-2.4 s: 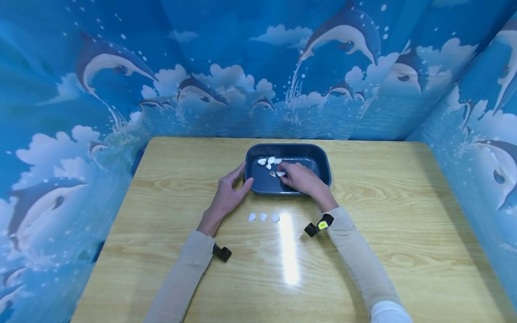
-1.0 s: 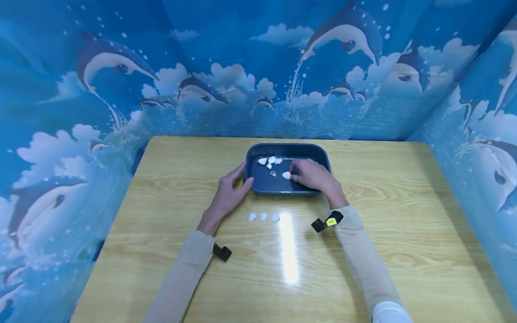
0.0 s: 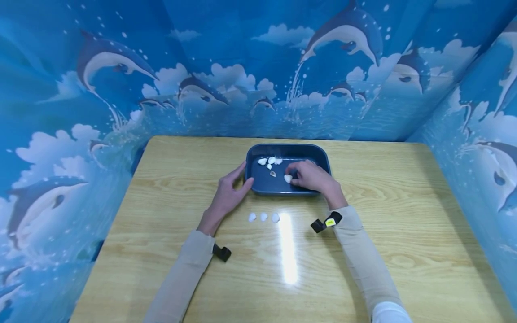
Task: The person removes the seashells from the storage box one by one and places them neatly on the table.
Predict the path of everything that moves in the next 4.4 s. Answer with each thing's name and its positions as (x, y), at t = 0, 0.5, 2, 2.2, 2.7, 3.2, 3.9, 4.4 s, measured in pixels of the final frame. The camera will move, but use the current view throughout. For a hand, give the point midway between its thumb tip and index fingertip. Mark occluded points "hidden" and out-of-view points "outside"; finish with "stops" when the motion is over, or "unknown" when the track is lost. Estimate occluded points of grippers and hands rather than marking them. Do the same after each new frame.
white seashell: (288, 179) (289, 179) (290, 175) (290, 179) (281, 206) (285, 218) stops
right hand: (286, 179) (286, 180) (289, 177) (288, 181) (280, 208) (283, 219) (286, 220) (291, 213)

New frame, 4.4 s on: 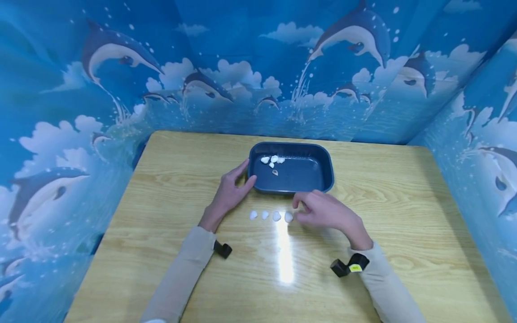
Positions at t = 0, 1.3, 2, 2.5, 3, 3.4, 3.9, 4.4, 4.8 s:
white seashell: (281, 160) (280, 160) (281, 172) (283, 172) (282, 173) (283, 176) (283, 177) (280, 176) (278, 181)
right hand: (294, 212) (283, 165) (281, 172) (282, 171) (282, 173) (283, 176) (282, 178) (280, 177) (278, 183)

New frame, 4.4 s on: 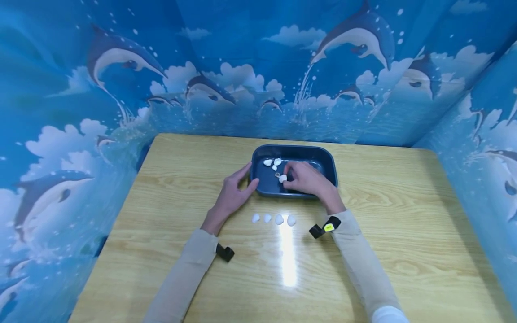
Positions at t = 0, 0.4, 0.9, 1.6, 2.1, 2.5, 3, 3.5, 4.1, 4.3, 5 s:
white seashell: (283, 179) (280, 184) (260, 223) (255, 234) stops
right hand: (282, 180) (281, 186) (261, 224) (255, 236) (254, 237) (258, 227) (277, 199) (290, 180) (283, 171) (279, 168) (276, 167)

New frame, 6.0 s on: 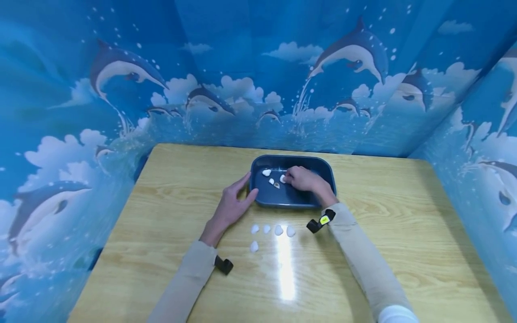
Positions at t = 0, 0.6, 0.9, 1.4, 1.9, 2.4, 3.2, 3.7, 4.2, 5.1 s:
white seashell: (283, 179) (280, 179) (280, 178) (279, 179) (281, 178) (282, 180) (284, 181) (284, 182) (285, 184) (288, 191)
right hand: (285, 183) (278, 176) (279, 179) (278, 177) (278, 178) (281, 180) (284, 182) (284, 184) (285, 185) (289, 194)

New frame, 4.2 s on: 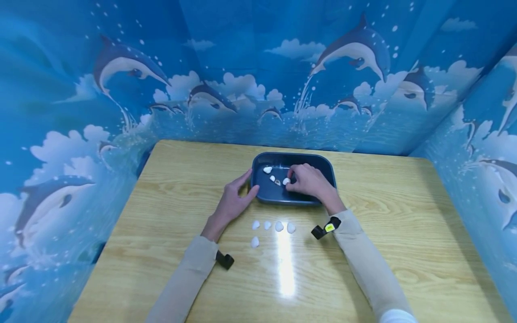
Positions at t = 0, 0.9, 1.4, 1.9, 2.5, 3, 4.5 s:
white seashell: (286, 181) (289, 188) (285, 205) (276, 226) (269, 240) stops
right hand: (286, 183) (290, 191) (286, 206) (277, 228) (268, 242) (269, 242) (277, 182)

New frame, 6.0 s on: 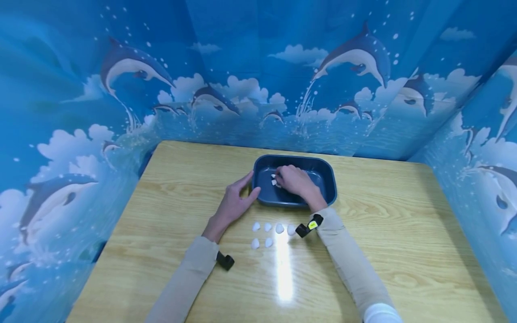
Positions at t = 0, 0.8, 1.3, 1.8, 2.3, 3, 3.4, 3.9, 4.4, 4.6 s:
white seashell: (274, 176) (289, 183) (287, 183) (288, 184) (290, 188) stops
right hand: (274, 178) (292, 185) (291, 184) (288, 184) (290, 188) stops

